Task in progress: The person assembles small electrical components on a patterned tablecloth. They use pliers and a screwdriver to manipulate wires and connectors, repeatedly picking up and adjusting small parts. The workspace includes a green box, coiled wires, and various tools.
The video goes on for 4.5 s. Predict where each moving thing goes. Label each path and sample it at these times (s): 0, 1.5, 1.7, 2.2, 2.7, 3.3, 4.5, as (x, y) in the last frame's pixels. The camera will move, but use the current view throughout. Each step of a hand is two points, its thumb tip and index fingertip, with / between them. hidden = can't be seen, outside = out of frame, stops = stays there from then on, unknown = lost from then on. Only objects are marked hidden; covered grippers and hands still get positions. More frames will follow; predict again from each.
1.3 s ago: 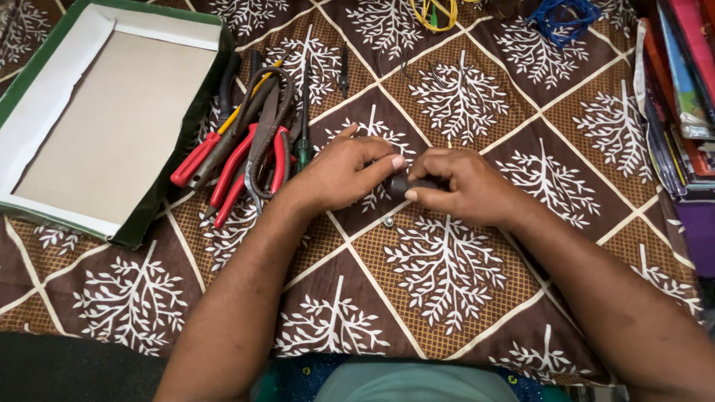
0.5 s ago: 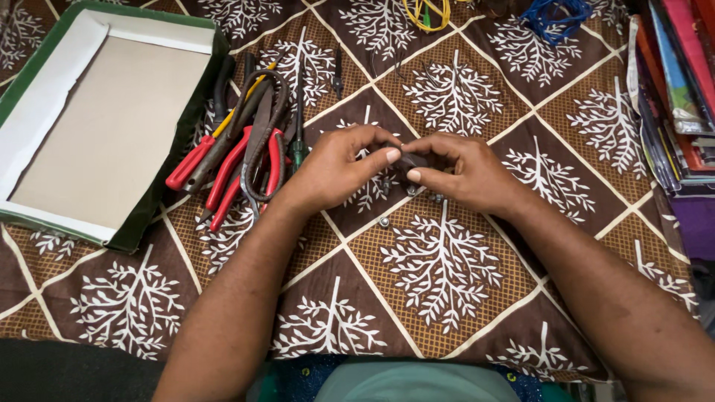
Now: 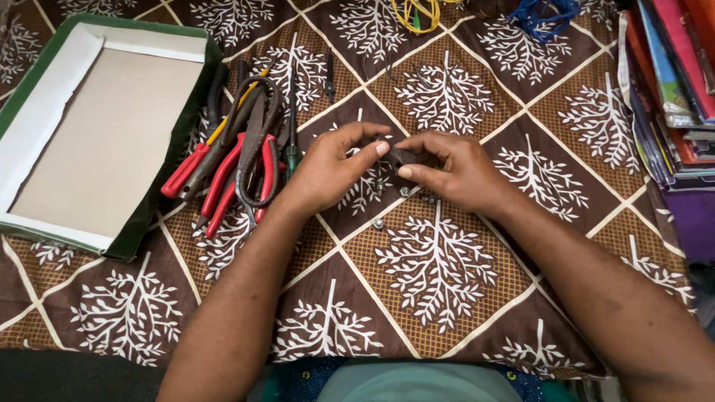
black plastic plug housing: (402, 156) (508, 79) (508, 82) (506, 80) (504, 79) (501, 86) (501, 86)
small metal terminal with screw: (404, 191) (404, 191) (404, 191) (404, 191) (404, 191) (404, 191) (402, 172)
left hand: (383, 147)/(385, 133) (480, 109)/(505, 76) (479, 110)/(503, 75) (467, 110)/(499, 78) (469, 107)/(501, 74) (409, 122)/(431, 90) (385, 178)/(386, 165)
right hand: (401, 174)/(399, 151) (510, 91)/(524, 80) (508, 95)/(521, 85) (503, 99)/(519, 83) (502, 94)/(520, 73) (449, 118)/(447, 101) (405, 183)/(403, 173)

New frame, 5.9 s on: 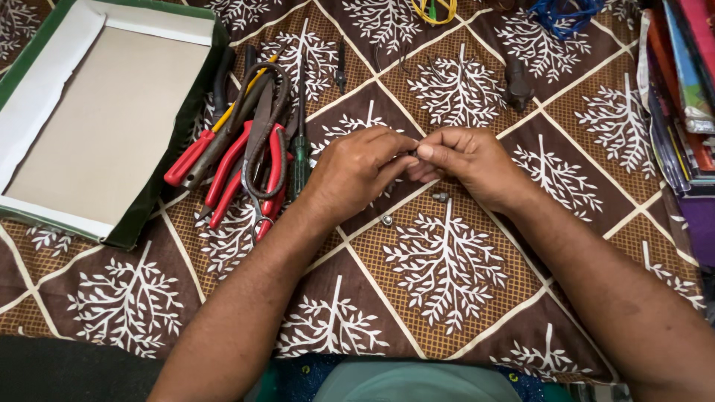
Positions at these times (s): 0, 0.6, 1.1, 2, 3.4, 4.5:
small metal terminal with screw: (416, 151) (418, 150) (419, 149) (410, 125) (406, 137) (408, 138)
left hand: (411, 161)/(408, 148) (411, 158)/(408, 146) (411, 159)/(408, 148) (407, 139)/(407, 124) (397, 145)/(398, 130) (399, 144)/(399, 130)
right hand: (425, 147)/(414, 157) (427, 145)/(416, 156) (425, 145)/(414, 156) (420, 118)/(409, 120) (420, 129)/(408, 126) (418, 138)/(411, 123)

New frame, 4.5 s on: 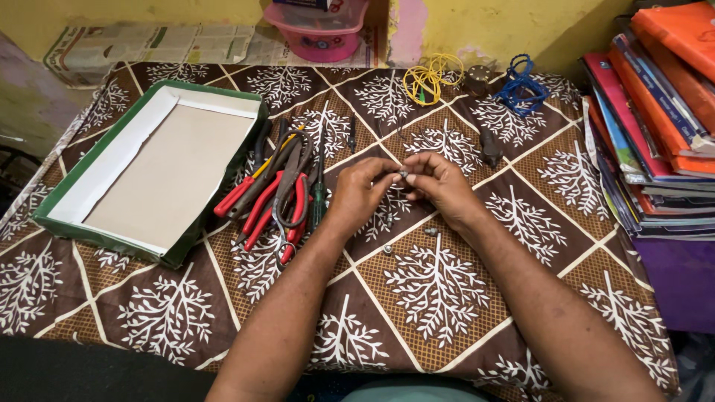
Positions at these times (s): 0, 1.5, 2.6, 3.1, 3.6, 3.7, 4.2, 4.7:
small metal terminal with screw: (402, 174) (400, 173) (399, 173) (401, 170) (402, 172) (405, 171) (414, 160) (409, 152)
left hand: (395, 177)/(395, 167) (394, 174)/(394, 166) (396, 172)/(394, 169) (396, 171)/(395, 168) (394, 166)/(395, 163) (399, 166)/(399, 164) (403, 160)/(398, 157) (402, 156)/(400, 150)
right hand: (410, 176)/(405, 166) (407, 173)/(400, 168) (407, 174)/(399, 172) (406, 173)/(400, 167) (410, 175)/(406, 169) (412, 172)/(407, 166) (414, 164)/(412, 153) (414, 160)/(415, 151)

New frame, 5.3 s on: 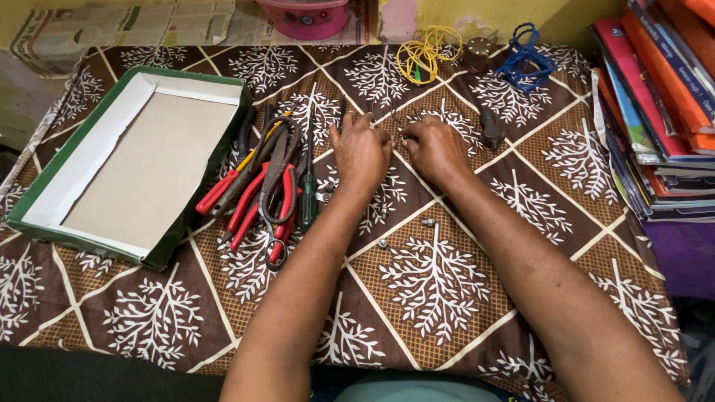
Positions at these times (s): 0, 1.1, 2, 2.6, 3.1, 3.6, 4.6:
left hand: (389, 145)/(389, 137) (383, 167)/(384, 161) (390, 179)/(390, 166) (396, 174)/(397, 162) (394, 171)/(397, 161) stops
right hand: (406, 144)/(405, 134) (414, 173)/(408, 168) (409, 172)/(398, 167) (411, 163)/(404, 163) stops

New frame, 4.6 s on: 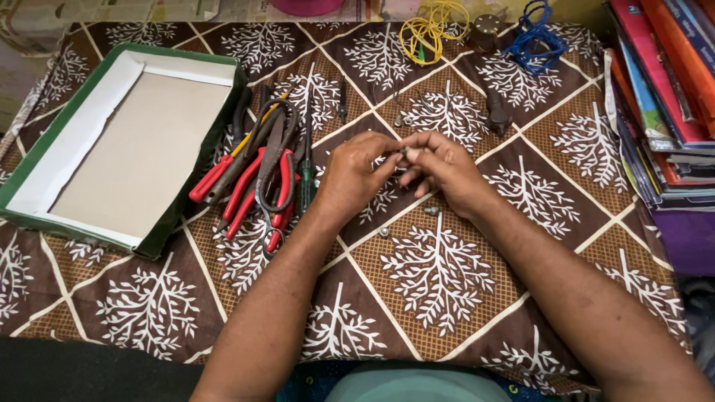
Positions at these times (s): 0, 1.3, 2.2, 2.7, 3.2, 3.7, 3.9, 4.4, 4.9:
left hand: (396, 157)/(398, 149) (386, 153)/(386, 139) stops

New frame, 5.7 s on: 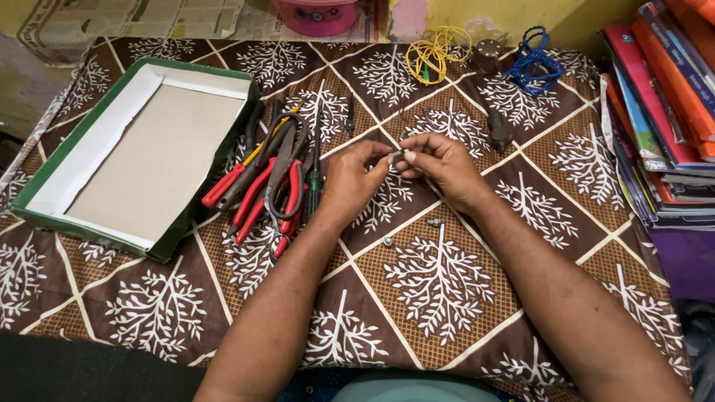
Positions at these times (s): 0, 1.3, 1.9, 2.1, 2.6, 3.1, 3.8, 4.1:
small metal screw piece: (433, 222) (433, 222) (433, 222) (433, 222) (434, 221) (410, 168) (405, 160) (409, 159)
left hand: (388, 160)/(386, 150) (400, 152)/(399, 144) (397, 157)/(397, 148) (392, 157)/(391, 141) (388, 227)/(380, 218) (411, 184)/(403, 169) (402, 168)/(399, 161) (402, 166)/(398, 158)
right hand: (411, 155)/(402, 146) (416, 151)/(416, 147) (429, 152)/(426, 144) (428, 166)/(426, 160) (433, 237)/(435, 219) (415, 169)/(409, 168) (414, 159)/(409, 164) (416, 156)/(410, 167)

